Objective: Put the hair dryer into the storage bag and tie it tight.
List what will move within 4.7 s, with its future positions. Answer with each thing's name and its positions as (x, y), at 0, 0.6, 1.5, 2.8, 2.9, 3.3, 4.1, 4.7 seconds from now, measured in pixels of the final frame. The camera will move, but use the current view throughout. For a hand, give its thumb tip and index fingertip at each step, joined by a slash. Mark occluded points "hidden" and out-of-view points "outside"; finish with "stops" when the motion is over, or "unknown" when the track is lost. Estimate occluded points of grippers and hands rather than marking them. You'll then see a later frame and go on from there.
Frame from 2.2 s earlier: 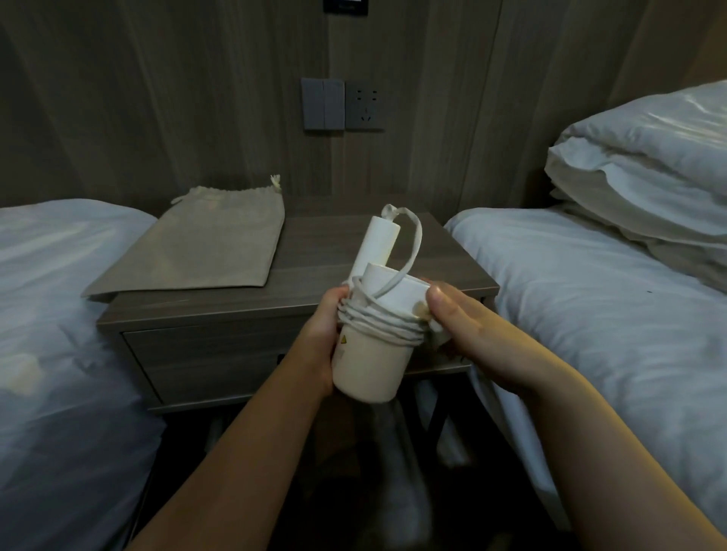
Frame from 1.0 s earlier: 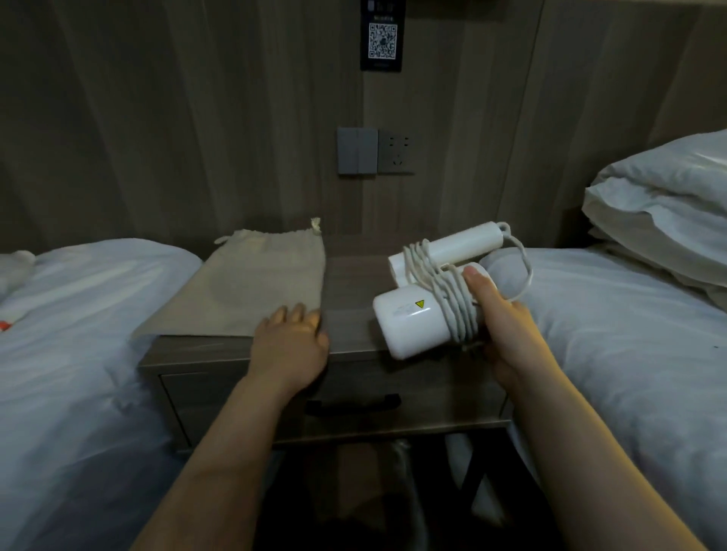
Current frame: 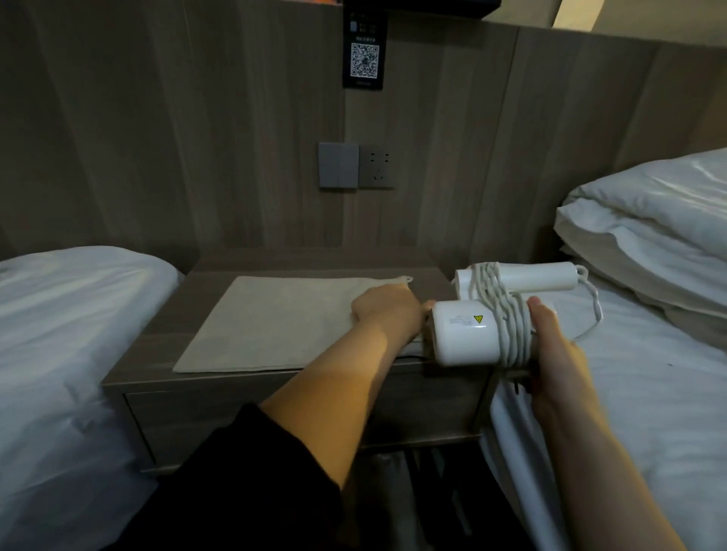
white hair dryer with cord: (495, 316) (487, 308) (423, 337) (398, 332) (399, 331) (411, 334) (393, 330) (390, 325)
beige drawstring storage bag: (301, 322) (301, 295) (275, 316) (246, 325) (248, 323) (294, 296) (313, 306) (301, 304)
left hand: (418, 301)/(398, 297) (353, 328)/(337, 332) (360, 337)/(366, 320) (389, 277)/(357, 291) (388, 278)/(356, 287) (416, 267)/(411, 274) (351, 338)/(341, 330) (336, 347)/(336, 343)
right hand: (533, 297)/(509, 312) (526, 290)/(485, 290) (457, 311)/(427, 326) (408, 333)/(401, 333) (407, 334)/(402, 333) (413, 333)/(415, 333) (402, 339)/(394, 336) (380, 372)/(396, 337)

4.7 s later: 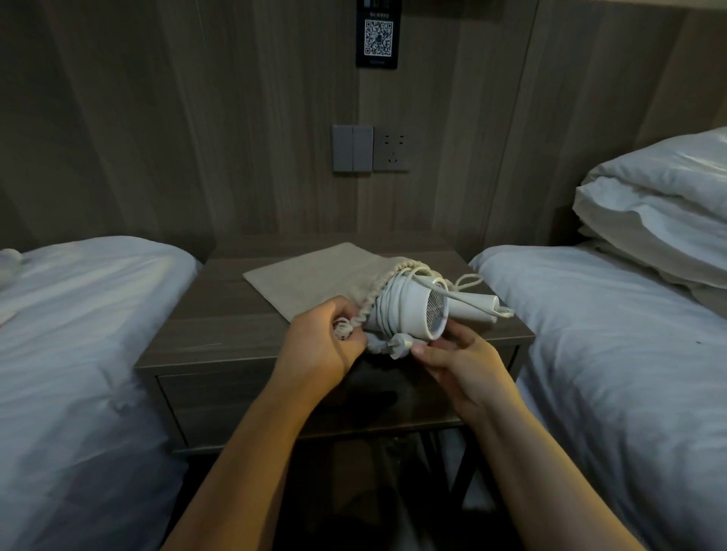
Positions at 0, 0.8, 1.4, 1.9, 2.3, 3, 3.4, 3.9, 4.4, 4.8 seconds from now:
white hair dryer with cord: (416, 306) (414, 301) (388, 311) (390, 306) (382, 304) (372, 303) (364, 301) (370, 306) (441, 305) hidden
beige drawstring storage bag: (335, 282) (328, 283) (332, 276) (342, 268) (358, 265) (355, 271) (355, 266) (361, 272) (456, 279) (479, 479)
left hand: (363, 328)/(364, 324) (370, 328)/(371, 321) (339, 305)/(340, 298) (333, 297)/(338, 292) (327, 306)/(338, 302) (336, 304)/(336, 303) (332, 301)/(338, 302) (331, 299)/(335, 298) (380, 249)/(401, 245) (401, 338)/(415, 354)
right hand: (408, 352)/(421, 318) (389, 333)/(414, 332) (385, 386)/(408, 392) (433, 375)/(431, 270) (418, 365)/(424, 278) (389, 334)/(412, 285) (375, 305)/(405, 294) (429, 311)/(436, 314) (537, 243)/(551, 280) (521, 321)/(524, 355)

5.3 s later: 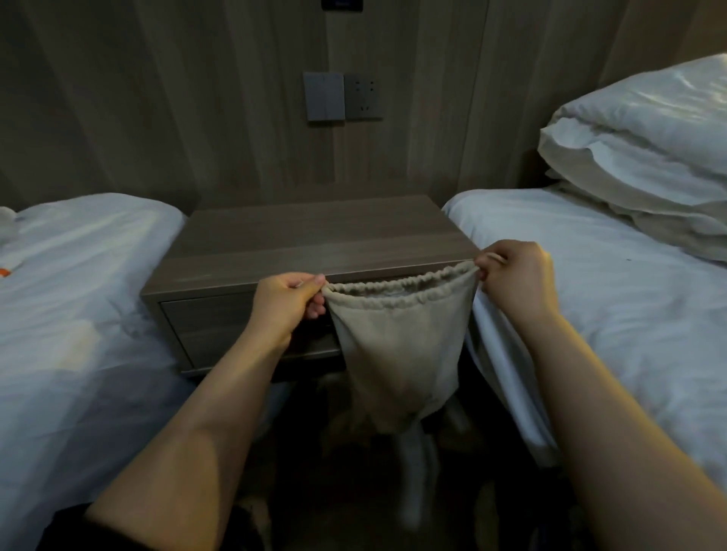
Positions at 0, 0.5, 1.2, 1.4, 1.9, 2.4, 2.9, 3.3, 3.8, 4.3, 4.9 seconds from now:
beige drawstring storage bag: (401, 350) (409, 370) (397, 402) (379, 399) (360, 402) (376, 373) (395, 375) (375, 365) (421, 392) (362, 381) (390, 356)
left hand: (320, 277)/(327, 285) (303, 279)/(316, 281) (428, 342)/(405, 315) (409, 328)/(395, 320) (400, 336)/(391, 320) (383, 332)/(380, 308) (353, 315)/(356, 327) (333, 309)/(338, 325) (414, 371)/(411, 342) (362, 283)/(386, 286) (344, 302)/(340, 286)
right hand: (487, 260)/(482, 269) (497, 248)/(486, 247) (420, 239)/(414, 240) (427, 234)/(420, 236) (423, 288)/(415, 275) (402, 304)/(405, 314) (426, 311)/(436, 332) (436, 297)/(445, 320) (426, 280)/(428, 301) (407, 291)/(375, 306) (409, 287)/(405, 288)

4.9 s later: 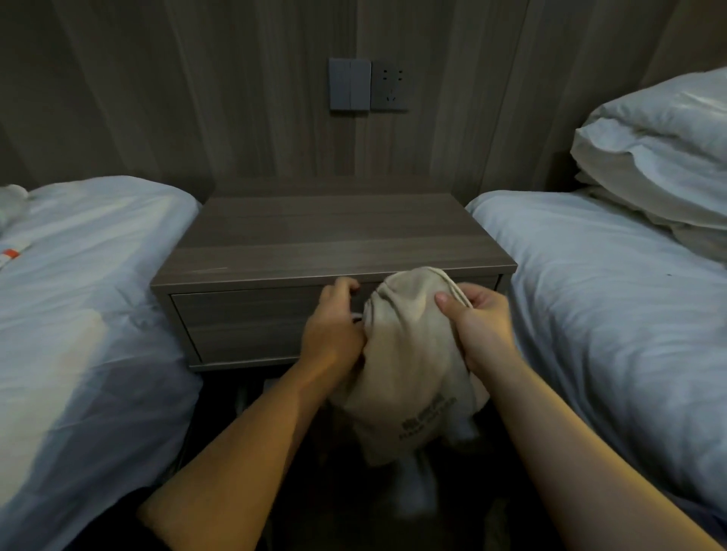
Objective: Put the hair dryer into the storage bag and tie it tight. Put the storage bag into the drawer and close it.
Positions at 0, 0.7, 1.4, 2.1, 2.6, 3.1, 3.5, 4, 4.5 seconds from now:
beige drawstring storage bag: (411, 366) (423, 358) (406, 362) (464, 299) (450, 284) (409, 335) (378, 336) (375, 340) (376, 318)
wooden drawer with black handle: (304, 324) (304, 324) (304, 324) (329, 335) (326, 387) (338, 431) (338, 431) (338, 431) (347, 387)
left hand: (364, 305)/(360, 287) (387, 295)/(388, 323) (377, 290)/(388, 291) (357, 307)/(366, 329) (324, 259)/(356, 312) (360, 304)/(354, 327) (348, 317)/(333, 333) (362, 322)/(352, 291) (376, 365)/(386, 350)
right hand: (436, 293)/(432, 295) (449, 277)/(448, 276) (421, 298)/(426, 294) (535, 269)/(511, 259) (502, 273)/(495, 261) (464, 288)/(448, 299) (430, 325)/(435, 326) (401, 381)/(392, 365) (411, 369)/(425, 360)

